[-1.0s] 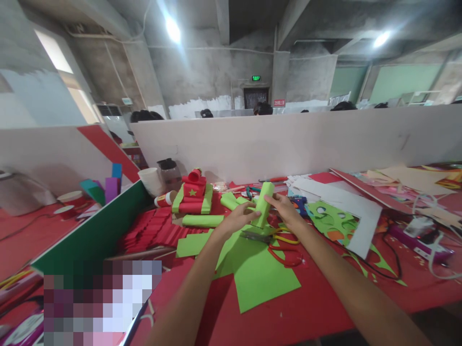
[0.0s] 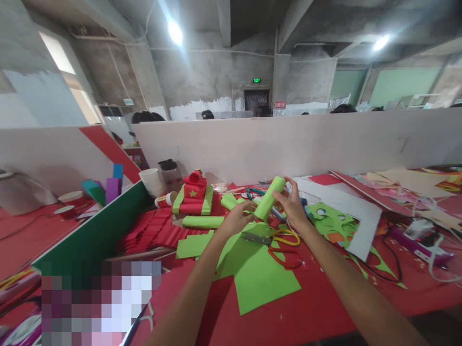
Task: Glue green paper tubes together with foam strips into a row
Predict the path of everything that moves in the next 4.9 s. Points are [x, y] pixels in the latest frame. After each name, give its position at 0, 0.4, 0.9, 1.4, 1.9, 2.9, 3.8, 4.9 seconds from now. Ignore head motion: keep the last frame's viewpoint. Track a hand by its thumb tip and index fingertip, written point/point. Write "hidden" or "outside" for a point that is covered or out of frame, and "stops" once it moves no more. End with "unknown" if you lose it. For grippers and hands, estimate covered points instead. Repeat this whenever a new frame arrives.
green paper tube: [269, 198] [269, 198] [269, 199] [266, 195] [262, 199] [262, 204] [261, 204] [268, 198]
left hand: [257, 218]/[260, 210] [259, 220]/[262, 211] [261, 222]/[264, 212] [251, 204]/[252, 201] [243, 203]/[239, 202] [242, 208]/[240, 204] [244, 205]/[243, 204] [259, 211]/[254, 190]
right hand: [274, 193]/[284, 179] [275, 193]/[282, 181] [276, 191]/[282, 184] [286, 187]/[286, 186] [287, 193]/[286, 192] [285, 199]/[283, 199] [284, 199]/[283, 199] [286, 199]/[288, 202]

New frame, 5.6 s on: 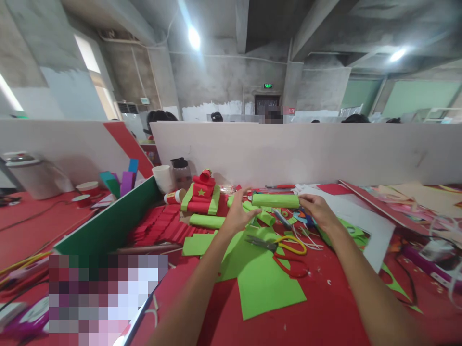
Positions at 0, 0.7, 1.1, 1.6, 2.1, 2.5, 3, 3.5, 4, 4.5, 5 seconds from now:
green paper tube: [276, 201] [258, 208] [256, 211] [256, 211] [256, 210] [257, 208] [264, 209] [270, 212] [277, 207] [276, 211] [275, 212]
left hand: [261, 210]/[254, 189] [257, 217]/[260, 205] [256, 217]/[259, 209] [256, 218]/[258, 210] [262, 219]/[263, 206] [264, 216]/[265, 201] [268, 219]/[270, 203] [273, 223]/[273, 205] [260, 202]/[265, 200] [262, 208]/[267, 203] [262, 208]/[265, 205]
right hand: [296, 200]/[295, 202] [277, 209]/[277, 210] [274, 211]/[274, 211] [273, 211]/[273, 212] [274, 210]/[274, 211] [283, 202]/[280, 205] [269, 221]/[267, 197] [272, 229]/[267, 203] [273, 216]/[274, 200] [270, 220]/[269, 204] [269, 221]/[267, 205]

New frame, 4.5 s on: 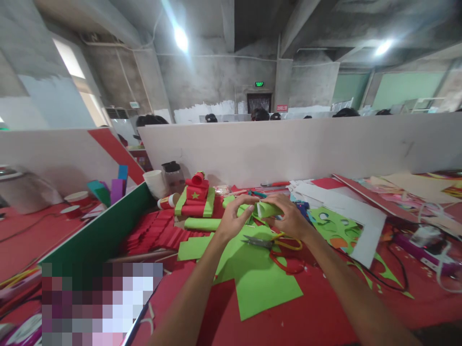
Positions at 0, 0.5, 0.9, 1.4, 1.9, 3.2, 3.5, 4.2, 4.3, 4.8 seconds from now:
green paper tube: [269, 210] [268, 210] [268, 211] [270, 209] [281, 206] [285, 210] [285, 210] [284, 209] [282, 209] [267, 205]
left hand: [255, 207]/[260, 202] [254, 207]/[258, 204] [255, 206]/[257, 204] [243, 195]/[244, 201] [250, 200]/[249, 207] [251, 204]/[250, 206] [247, 201]/[245, 206] [273, 238]/[270, 241] [270, 234]/[269, 235] [253, 200]/[254, 199]
right hand: [263, 219]/[261, 203] [263, 220]/[260, 204] [262, 221]/[259, 204] [265, 219]/[263, 202] [279, 205]/[277, 190] unknown

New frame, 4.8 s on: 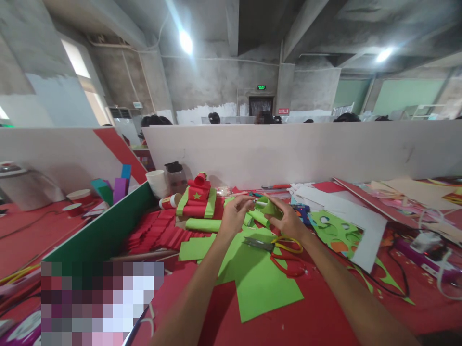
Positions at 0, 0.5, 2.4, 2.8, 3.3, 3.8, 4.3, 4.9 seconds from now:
green paper tube: [269, 207] [269, 209] [284, 212] [274, 212] [261, 210] [246, 216] [248, 224] [248, 231]
left hand: [255, 202]/[256, 201] [256, 204]/[256, 205] [264, 234]/[264, 235] [273, 244]/[265, 246] [272, 253]/[265, 248] [265, 257]/[268, 258] [254, 227]/[249, 233] [261, 219]/[258, 228]
right hand: [267, 216]/[264, 194] [266, 218]/[261, 197] [280, 199]/[273, 201] [277, 203]/[268, 203] [273, 209]/[267, 200] [256, 222]/[251, 208] [254, 233]/[248, 219] [257, 222]/[252, 216]

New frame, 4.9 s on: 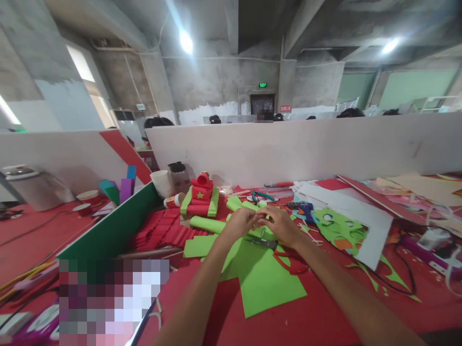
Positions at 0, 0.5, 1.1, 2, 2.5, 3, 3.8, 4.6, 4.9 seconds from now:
green paper tube: [250, 229] [250, 227] [231, 220] stops
left hand: [263, 216]/[260, 226] [266, 222]/[266, 215] [245, 228]/[257, 225] [251, 227]/[256, 217] [251, 226]/[255, 217] [251, 226]/[256, 217] [253, 219]/[252, 206] [258, 217]/[250, 206] [257, 216]/[250, 208]
right hand: [259, 220]/[254, 214] [278, 203]/[274, 199] [263, 222]/[262, 208] [263, 220]/[259, 211] [271, 217]/[262, 211] [266, 220]/[259, 212] [279, 197]/[274, 195] [330, 207]/[324, 204] [333, 206]/[331, 203]

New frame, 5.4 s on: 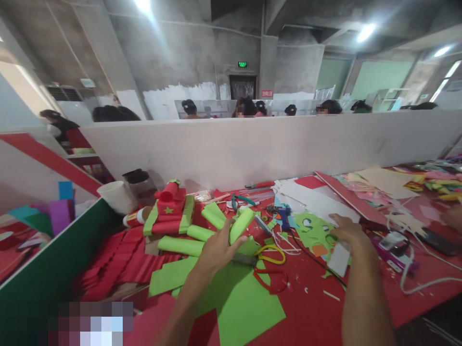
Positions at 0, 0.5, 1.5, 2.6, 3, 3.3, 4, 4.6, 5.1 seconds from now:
green paper tube: [240, 226] [242, 248] [211, 220] stops
white L-shaped foam sheet: [333, 210] [321, 183] [261, 178] [270, 181] [274, 178] [266, 177] [266, 165] [275, 171] [268, 170]
left hand: [244, 236]/[234, 221] [243, 261]/[241, 241] [243, 238]/[248, 229] [252, 237]/[257, 241] [268, 247]/[261, 250] [271, 255]/[259, 249] [253, 233]/[242, 233] [238, 225]/[238, 221] [240, 227]/[244, 230]
right hand: [332, 230]/[330, 218] [323, 206]/[320, 198] [283, 208]/[288, 199] [282, 201]/[288, 194] [284, 202]/[291, 193] [279, 205]/[291, 195] [259, 213]/[265, 201] [254, 220]/[253, 217] [254, 218]/[255, 219]

